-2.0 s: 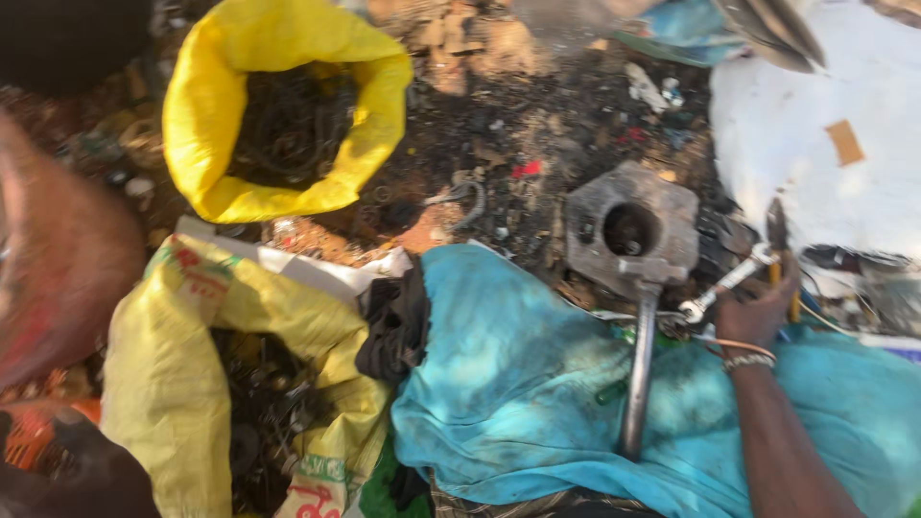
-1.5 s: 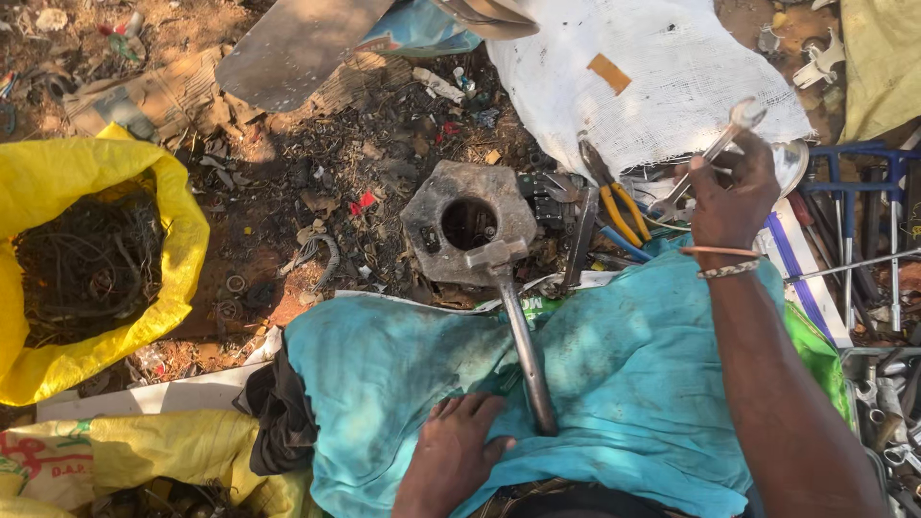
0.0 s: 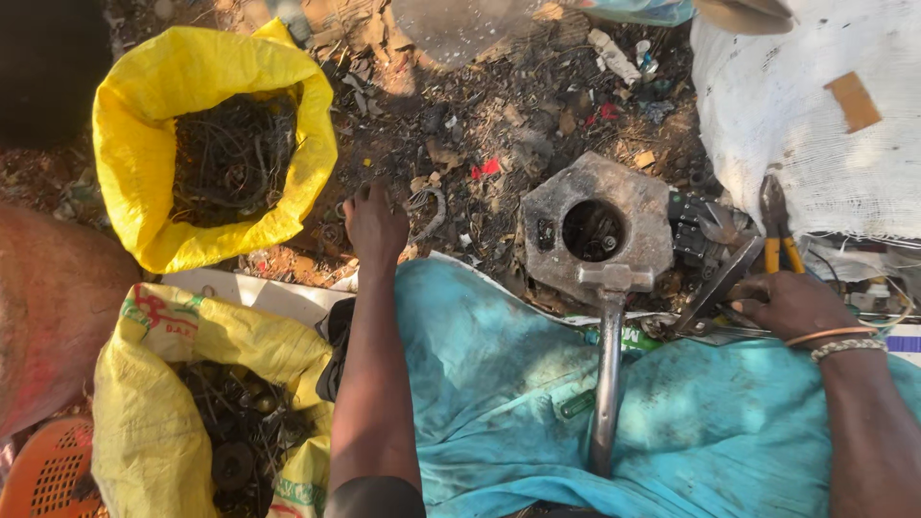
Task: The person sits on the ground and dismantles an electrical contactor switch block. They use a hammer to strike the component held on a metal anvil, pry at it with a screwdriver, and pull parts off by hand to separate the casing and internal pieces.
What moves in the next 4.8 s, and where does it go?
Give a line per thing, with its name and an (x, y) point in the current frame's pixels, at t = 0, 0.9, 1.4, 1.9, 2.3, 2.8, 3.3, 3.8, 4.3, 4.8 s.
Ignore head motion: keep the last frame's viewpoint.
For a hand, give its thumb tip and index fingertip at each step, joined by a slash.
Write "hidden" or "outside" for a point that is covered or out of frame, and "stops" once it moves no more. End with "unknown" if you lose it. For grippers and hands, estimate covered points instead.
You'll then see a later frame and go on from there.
curved grey braided hose piece: (427, 206) (405, 185) (409, 177) (297, 364) hidden hidden hidden hidden hidden hidden
yellow-handled pliers: (779, 230) (768, 231) (774, 234) (780, 243) (784, 249) (789, 255) (795, 242) (770, 226) (801, 254) (844, 274)
steel-handled hammer: (609, 360) (609, 360) (609, 360) (609, 360) (609, 360) (609, 360) (609, 360) (609, 360) (609, 360) (576, 362)
left hand: (401, 197)/(386, 174) (391, 198)/(379, 196) (409, 186)/(398, 167) (274, 334)/(287, 320) (219, 382)/(191, 365) (281, 422)/(274, 412) (162, 371)/(128, 389) (314, 339)/(295, 329) (585, 352)/(574, 329) (574, 304)/(568, 310)
right hand: (726, 307)/(727, 294) (713, 278)/(769, 237) (722, 271)/(780, 214) (728, 269)/(766, 230) (744, 258)/(760, 250) (739, 242)/(745, 250) (744, 253)/(771, 238) (722, 281)/(772, 239) (804, 271)/(821, 247) (672, 267)/(726, 215)

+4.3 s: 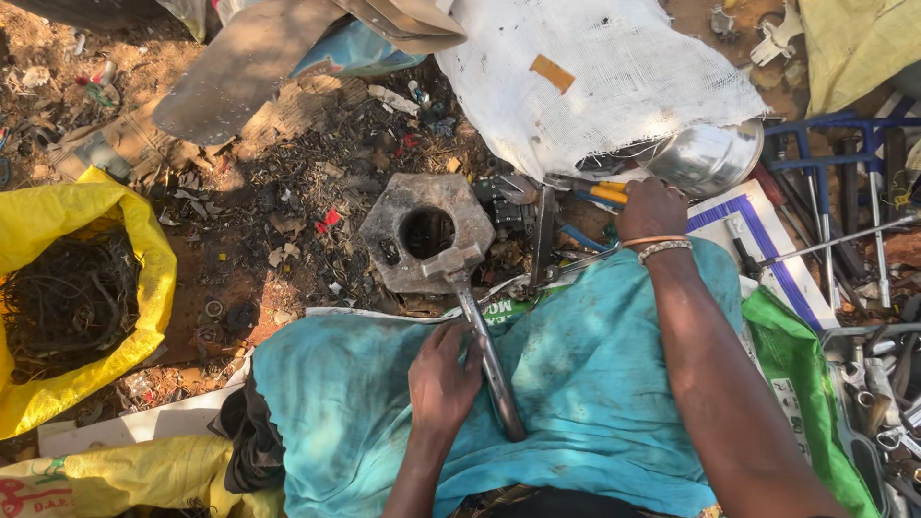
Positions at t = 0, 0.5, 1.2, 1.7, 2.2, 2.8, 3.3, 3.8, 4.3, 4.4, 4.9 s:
yellow-handled pliers: (593, 189) (622, 191) stops
steel-handled hammer: (481, 338) (471, 349) (289, 301) (296, 297) (283, 289) stops
black contactor block with two white cylinders: (507, 206) (507, 206) (507, 206) (507, 206) (507, 206) (513, 203) (500, 165) (394, 216) (424, 240) (421, 244) (435, 237)
long flat metal blade: (544, 236) (544, 236) (551, 252) (557, 260) stops
blue-handled cutters: (551, 216) (551, 216) (551, 216) (550, 204) (593, 196) (650, 185) (633, 200) (536, 211) stops
left hand: (479, 339)/(465, 324) (461, 304)/(461, 312) (258, 265)/(265, 268) (270, 275)/(264, 273) (313, 244)/(297, 225) (524, 231)/(523, 218) (463, 179)/(463, 170) (372, 231)/(365, 220) (422, 274)/(412, 261) (385, 248)/(370, 239) (398, 233)/(387, 245)
right hand: (615, 202)/(618, 180) (523, 240)/(544, 184) (548, 251)/(567, 206) (566, 214)/(584, 181) (530, 233)/(539, 186) (671, 142)/(722, 114) (650, 147)/(695, 119) (529, 239)/(520, 190) (549, 223)/(551, 199) (550, 221)/(553, 199) (462, 278)/(481, 270)

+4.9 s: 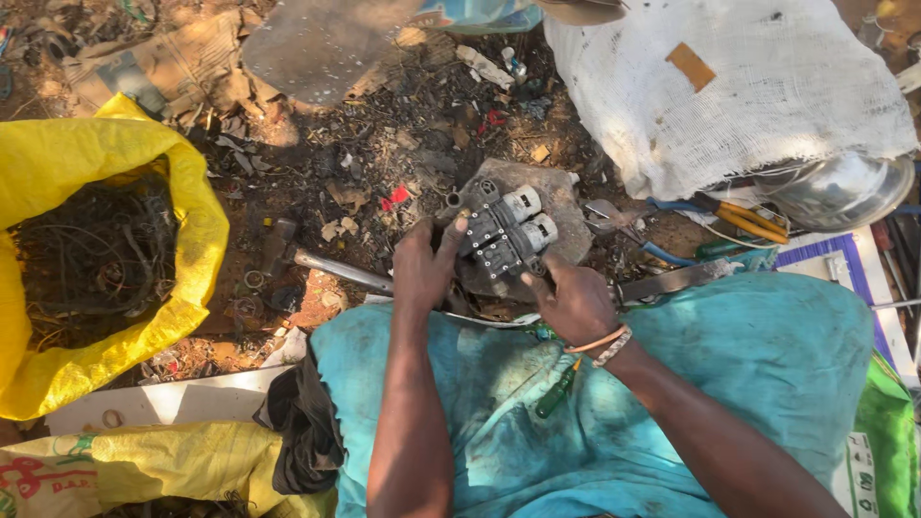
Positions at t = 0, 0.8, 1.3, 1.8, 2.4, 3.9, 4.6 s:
steel-handled hammer: (341, 270) (341, 270) (341, 270) (341, 270) (341, 270) (358, 252) (478, 143)
black contactor block with two white cylinders: (504, 230) (427, 214) (511, 242) (504, 241) (496, 237) (556, 219) (520, 203)
left hand: (461, 220)/(440, 228) (397, 216)/(380, 201) (476, 270)/(450, 273) (476, 251)/(451, 229) (490, 253)/(445, 233) (562, 230)/(527, 212) (549, 224)/(508, 196)
right hand: (523, 277)/(542, 271) (494, 222)/(503, 228) (566, 262)/(566, 234) (535, 287)/(537, 304) (539, 277)/(545, 251) (348, 266)/(352, 246) (455, 184)/(477, 156)

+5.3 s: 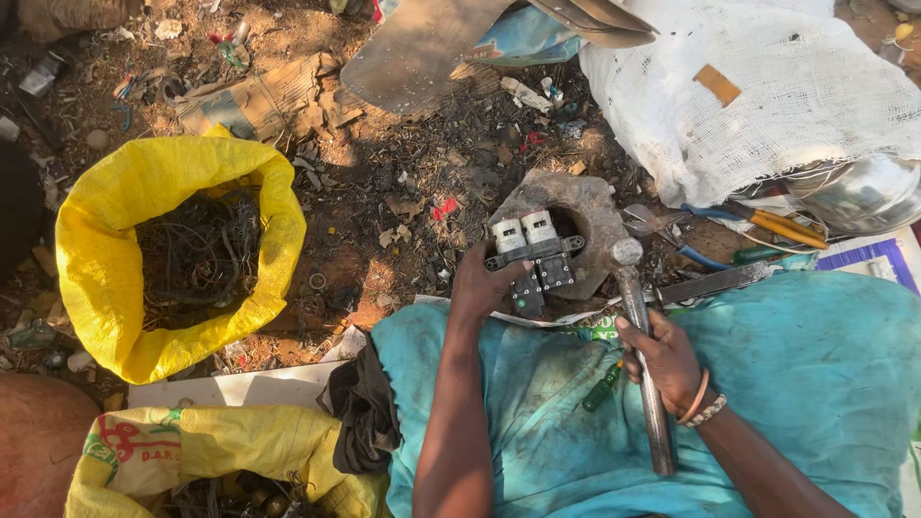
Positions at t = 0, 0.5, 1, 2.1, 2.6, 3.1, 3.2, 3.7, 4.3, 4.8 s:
steel-handled hammer: (643, 345) (637, 353) (639, 351) (573, 301) (563, 305) (581, 320) (592, 322) (599, 315) (630, 356) (614, 345)
black contactor block with two white cylinders: (531, 259) (494, 265) (453, 252) (468, 245) (471, 242) (473, 242) (473, 243) (473, 244) (474, 243) (495, 258)
left hand: (529, 263)/(492, 239) (486, 267)/(469, 255) (456, 249)/(429, 236) (470, 244)/(426, 234) (472, 236)/(438, 228) (473, 237)/(431, 233) (472, 236)/(430, 233) (470, 233)/(436, 237) (474, 238)/(433, 229) (491, 259)/(462, 221)
right hand: (619, 324)/(624, 328) (610, 334)/(615, 341) (618, 325)/(621, 332) (564, 293)/(565, 306) (549, 287)/(557, 304) (560, 289)/(571, 311) (572, 294)/(582, 320) (586, 287)/(592, 316) (612, 310)/(607, 341) (542, 295)/(554, 284)

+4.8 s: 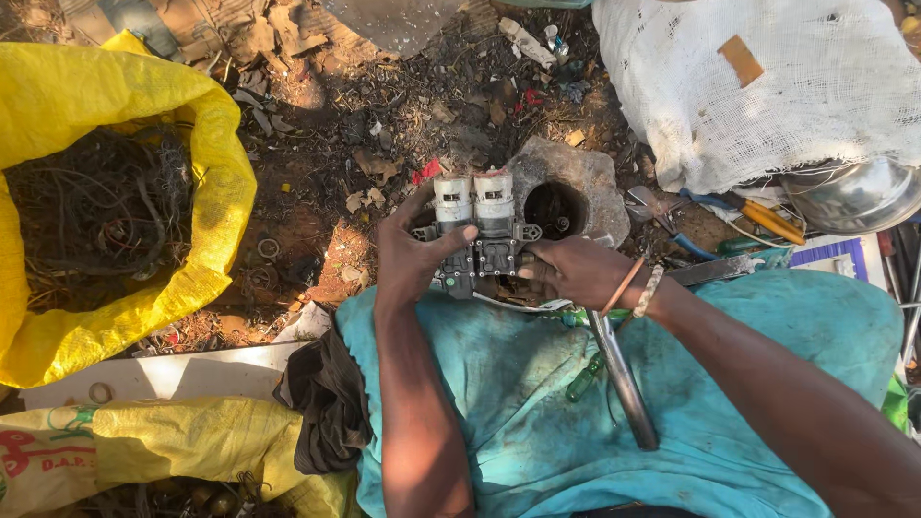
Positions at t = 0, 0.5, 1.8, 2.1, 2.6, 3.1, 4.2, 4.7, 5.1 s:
yellow-handled pliers: (760, 216) (760, 216) (774, 204) (771, 254) (788, 306) (599, 278) (614, 267) (632, 268) (608, 259)
black contactor block with two white cylinders: (475, 230) (472, 222) (434, 208) (435, 207) (443, 203) (468, 206) (493, 213) (518, 236) (495, 203)
small brass nut: hidden hidden hidden hidden hidden (539, 210) (559, 226) hidden hidden
left hand: (475, 233)/(440, 186) (468, 224)/(436, 184) (430, 199)/(400, 185) (429, 197)/(402, 184) (430, 197)/(407, 179) (459, 208)/(425, 180) (462, 192)/(475, 189) (497, 209)/(509, 197) (472, 201)/(451, 171)
right hand: (523, 274)/(534, 261) (560, 256)/(566, 232) (788, 235)/(791, 207) (774, 272)/(786, 260) (739, 357)/(710, 339) (589, 315)/(592, 285) (610, 296)/(628, 245) (645, 267)/(636, 207) (593, 291)/(623, 242)

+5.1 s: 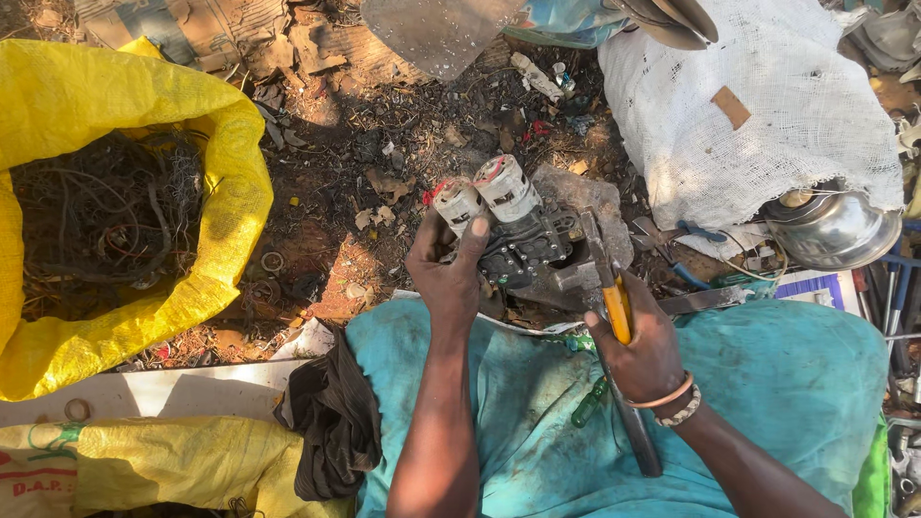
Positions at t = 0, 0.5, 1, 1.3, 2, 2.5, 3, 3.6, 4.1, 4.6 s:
yellow-handled pliers: (609, 285) (635, 308) (605, 221) (620, 223) stops
black contactor block with two white cylinders: (502, 226) (548, 286) (493, 225) (501, 232) (509, 237) (512, 240) (507, 237) (507, 238) (503, 237) (498, 235)
small brass nut: hidden hidden (555, 238) hidden hidden hidden (569, 261) (568, 259) (567, 256) (584, 257)
left hand: (481, 224)/(460, 194) (530, 248)/(538, 240) (472, 207)/(455, 195) (487, 215)/(471, 193) (496, 218)/(483, 200) (499, 222)/(484, 202) (494, 218)/(471, 202) (494, 219)/(474, 201) (492, 217)/(467, 202) (481, 215)/(462, 200)
right hand: (593, 316)/(622, 269) (657, 292)/(634, 252) (616, 251)/(629, 218) (560, 256)/(567, 280) (564, 272)/(568, 261) (561, 274)/(564, 273) (563, 275)/(569, 261) (558, 265)/(562, 269) (561, 266)/(555, 249) (580, 264)/(561, 242)

